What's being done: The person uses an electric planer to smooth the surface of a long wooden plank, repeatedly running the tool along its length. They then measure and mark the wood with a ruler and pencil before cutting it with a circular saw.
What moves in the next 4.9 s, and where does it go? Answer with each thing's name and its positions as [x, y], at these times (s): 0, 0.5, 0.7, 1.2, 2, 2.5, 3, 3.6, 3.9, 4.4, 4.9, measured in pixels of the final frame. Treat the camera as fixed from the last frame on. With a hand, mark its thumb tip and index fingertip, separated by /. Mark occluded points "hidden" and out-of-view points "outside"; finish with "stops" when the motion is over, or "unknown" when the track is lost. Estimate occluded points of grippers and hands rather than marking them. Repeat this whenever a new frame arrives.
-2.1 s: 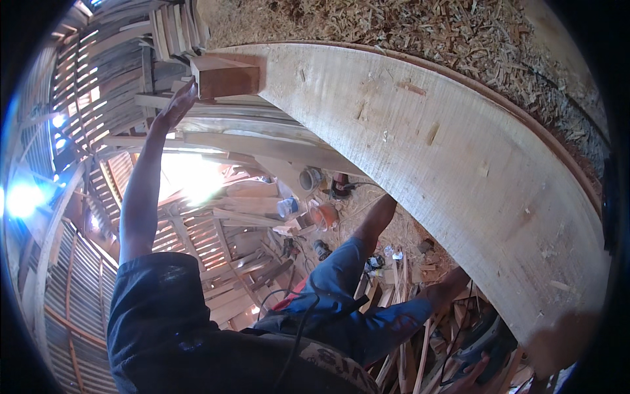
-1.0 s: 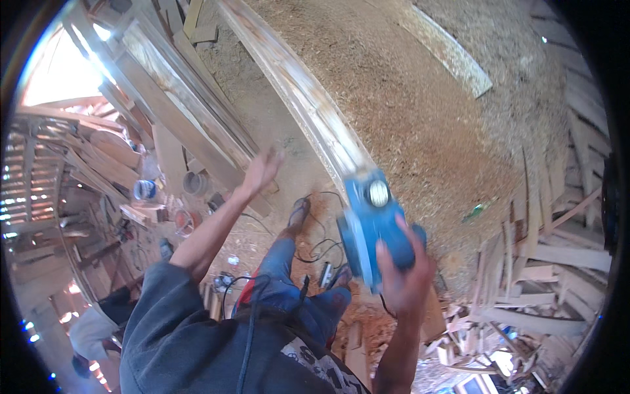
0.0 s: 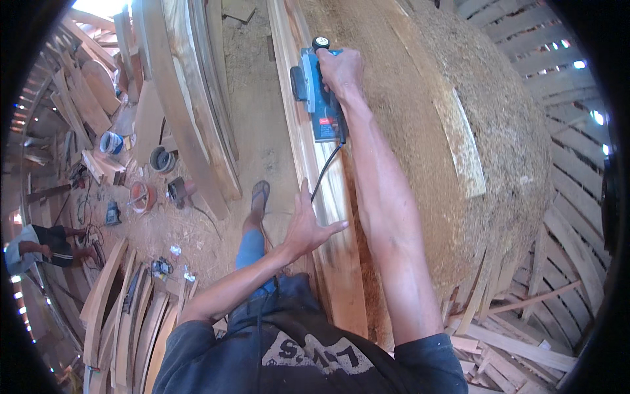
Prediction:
blue electric planer: [321, 94] [305, 19] [296, 1] outside [319, 80] [346, 236] [360, 331] [356, 323] stops
long thick wooden plank: [323, 133] [323, 133] [323, 133] [323, 133] [323, 133] [323, 133] [315, 111] [251, 97] [292, 110] [349, 26] [360, 23]
left hand: [345, 225]/[304, 182] [337, 141]/[287, 112] [338, 143]/[296, 125] [343, 150]/[301, 126] [349, 250]/[317, 203] [265, 209]/[263, 204] [359, 218]/[304, 199] [242, 240]/[227, 215] [290, 247]/[298, 215] [216, 40]/[367, 68] [222, 29]/[351, 57]
right hand: [322, 51]/[327, 68] outside/[309, 2] outside outside [319, 42]/[325, 59] [360, 218]/[370, 201] [362, 332]/[374, 319] [357, 330]/[368, 316] [359, 327]/[369, 314] [355, 323]/[363, 322] [355, 326]/[356, 327]

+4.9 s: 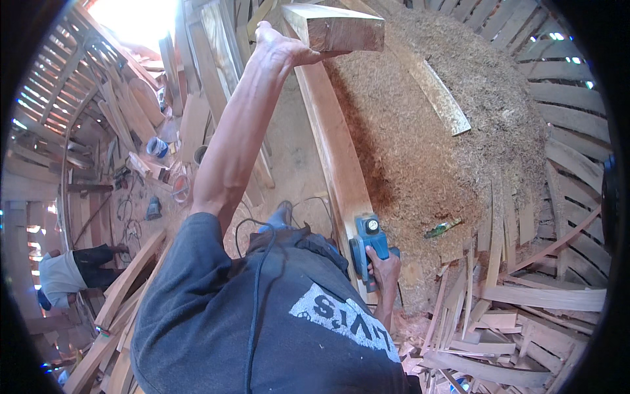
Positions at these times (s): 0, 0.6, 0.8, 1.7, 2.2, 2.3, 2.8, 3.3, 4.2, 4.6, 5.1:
blue electric planer: [370, 248] [376, 256] [385, 274] [383, 237] [367, 211] [367, 204] [357, 178] [348, 143] [321, 66] [309, 38] [303, 20]
long thick wooden plank: [327, 22] [309, 86] [318, 92] [341, 125] stops
left hand: [262, 19]/[310, 28] [328, 145]/[316, 139] [347, 162]/[319, 146] [358, 142]/[327, 136] [357, 141]/[326, 134] [359, 141]/[328, 134] [314, 123]/[329, 137] [310, 122]/[335, 139] [343, 148]/[339, 153] [331, 97]/[311, 103] [329, 70]/[302, 77]
right hand: [368, 248]/[371, 257] [372, 259]/[374, 266] [380, 278]/[382, 286] [384, 250]/[388, 254] [368, 223]/[372, 228] [367, 213]/[371, 220] [361, 178]/[365, 187] [350, 134]/[353, 142] [325, 60]/[327, 61] [312, 31]/[314, 32] [302, 14]/[304, 15]

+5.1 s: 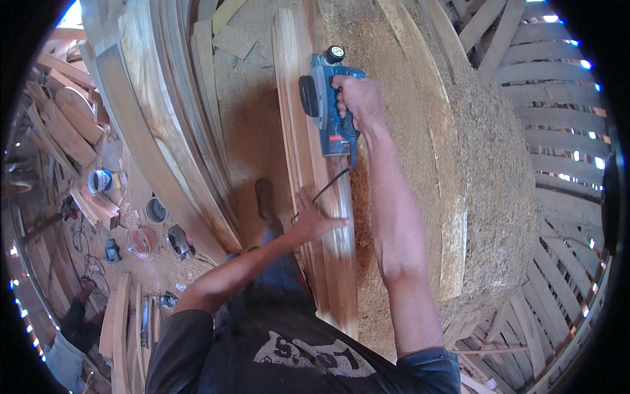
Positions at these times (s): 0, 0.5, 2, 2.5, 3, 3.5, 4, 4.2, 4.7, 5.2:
blue electric planer: [333, 101] [317, 26] [355, 370] [352, 376] [351, 371] [349, 353] [350, 323] [348, 302] [346, 245] [339, 165]
left hand: [347, 220]/[298, 187] [348, 234]/[298, 203] [352, 299]/[328, 263] [354, 293]/[338, 264] [354, 295]/[328, 259] [310, 277]/[324, 262] [328, 338]/[327, 313] [335, 350]/[323, 328] [356, 303]/[327, 274] [358, 276]/[324, 234]
right hand: [334, 80]/[339, 88] [314, 6]/[318, 11] [356, 381]/[358, 380] [351, 389]/[354, 387] [354, 378]/[355, 375] [354, 351]/[355, 354] [355, 316]/[356, 319] [353, 293]/[355, 297] [352, 228]/[354, 235] [343, 142]/[348, 153]

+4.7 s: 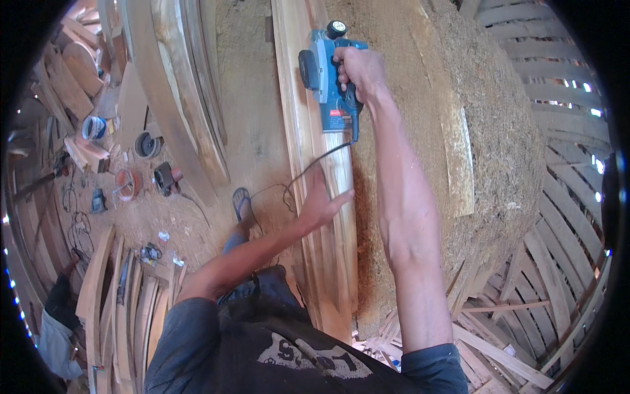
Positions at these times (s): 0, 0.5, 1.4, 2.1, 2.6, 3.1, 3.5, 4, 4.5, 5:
blue electric planer: [331, 79] [321, 17] outside outside [339, 67] [357, 340] [361, 364] [376, 359] stops
long thick wooden plank: [336, 148] [336, 148] [336, 148] [336, 148] [336, 148] [336, 148] [325, 145] [362, 148] [365, 119] [368, 80]
left hand: [352, 192]/[316, 159] [352, 148]/[310, 107] [337, 80]/[299, 55] [334, 85]/[301, 59] [232, 100]/[233, 109] [362, 232]/[321, 202] [343, 245]/[313, 220] [348, 300]/[365, 246] unknown
right hand: [336, 57]/[339, 64] [323, 1]/[327, 6] outside outside [351, 61]/[351, 70] [359, 345]/[357, 348] [358, 368]/[360, 367] [378, 362]/[379, 360] [376, 360]/[378, 358] [383, 359]/[383, 358]

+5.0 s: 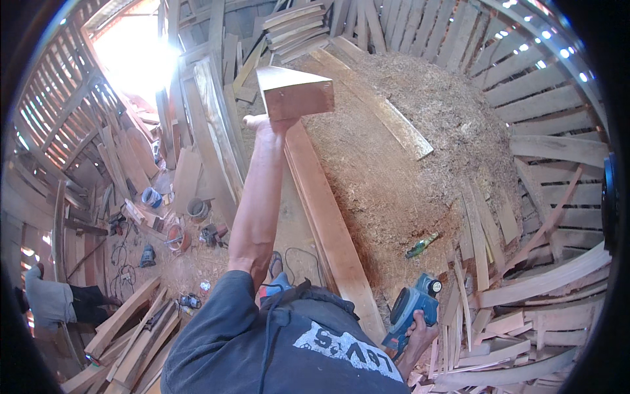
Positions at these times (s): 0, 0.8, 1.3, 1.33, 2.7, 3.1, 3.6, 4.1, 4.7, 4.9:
blue electric planer: [412, 310] [409, 304] [413, 306] [412, 306] [405, 310] [345, 248] [313, 186] [295, 131] [282, 88] [281, 80]
long thick wooden plank: [288, 86] [296, 83] [303, 82] [303, 81] [302, 151] [321, 161] stops
left hand: [243, 106]/[277, 80] [244, 110]/[275, 83] [254, 120]/[282, 92] [254, 119]/[282, 91] [332, 206]/[305, 192] [316, 178]/[304, 177] [278, 165]/[304, 175] [278, 167]/[304, 178] [316, 161]/[297, 162] [319, 164]/[299, 164]
right hand: [418, 310]/[420, 313] [415, 304]/[416, 305] [420, 305]/[420, 307] [421, 305]/[420, 307] [408, 310]/[411, 312] [348, 257]/[352, 259] [315, 183]/[319, 189] [295, 120]/[297, 125] [279, 78]/[281, 80] [277, 70]/[279, 72]

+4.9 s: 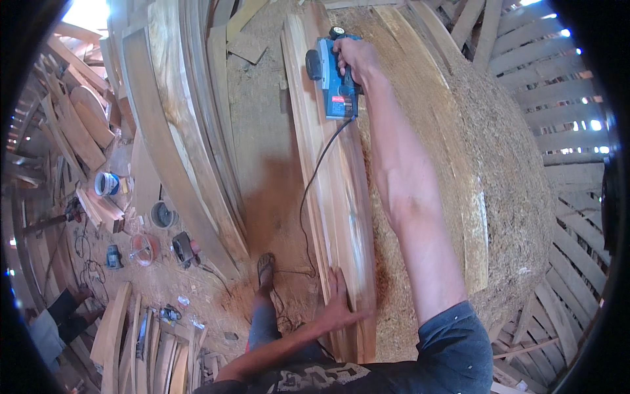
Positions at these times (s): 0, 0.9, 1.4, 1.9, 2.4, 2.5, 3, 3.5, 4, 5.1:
blue electric planer: [335, 75] [360, 51] [383, 391] outside outside outside outside outside outside [356, 381]
long thick wooden plank: [352, 187] [352, 187] [352, 187] [309, 207] [396, 174] [399, 156] [391, 198] [390, 278] [349, 292] [349, 292]
left hand: [372, 313]/[334, 269] [368, 308]/[337, 267] [347, 330]/[326, 310] [355, 360]/[346, 342] outside/[428, 381] outside/[426, 375] outside/[409, 392] outside/[409, 378] [358, 350]/[333, 332] [316, 323]/[306, 315]
right hand: [332, 48]/[336, 54] [361, 44]/[361, 52] outside outside outside outside outside outside outside [357, 385]/[358, 379]

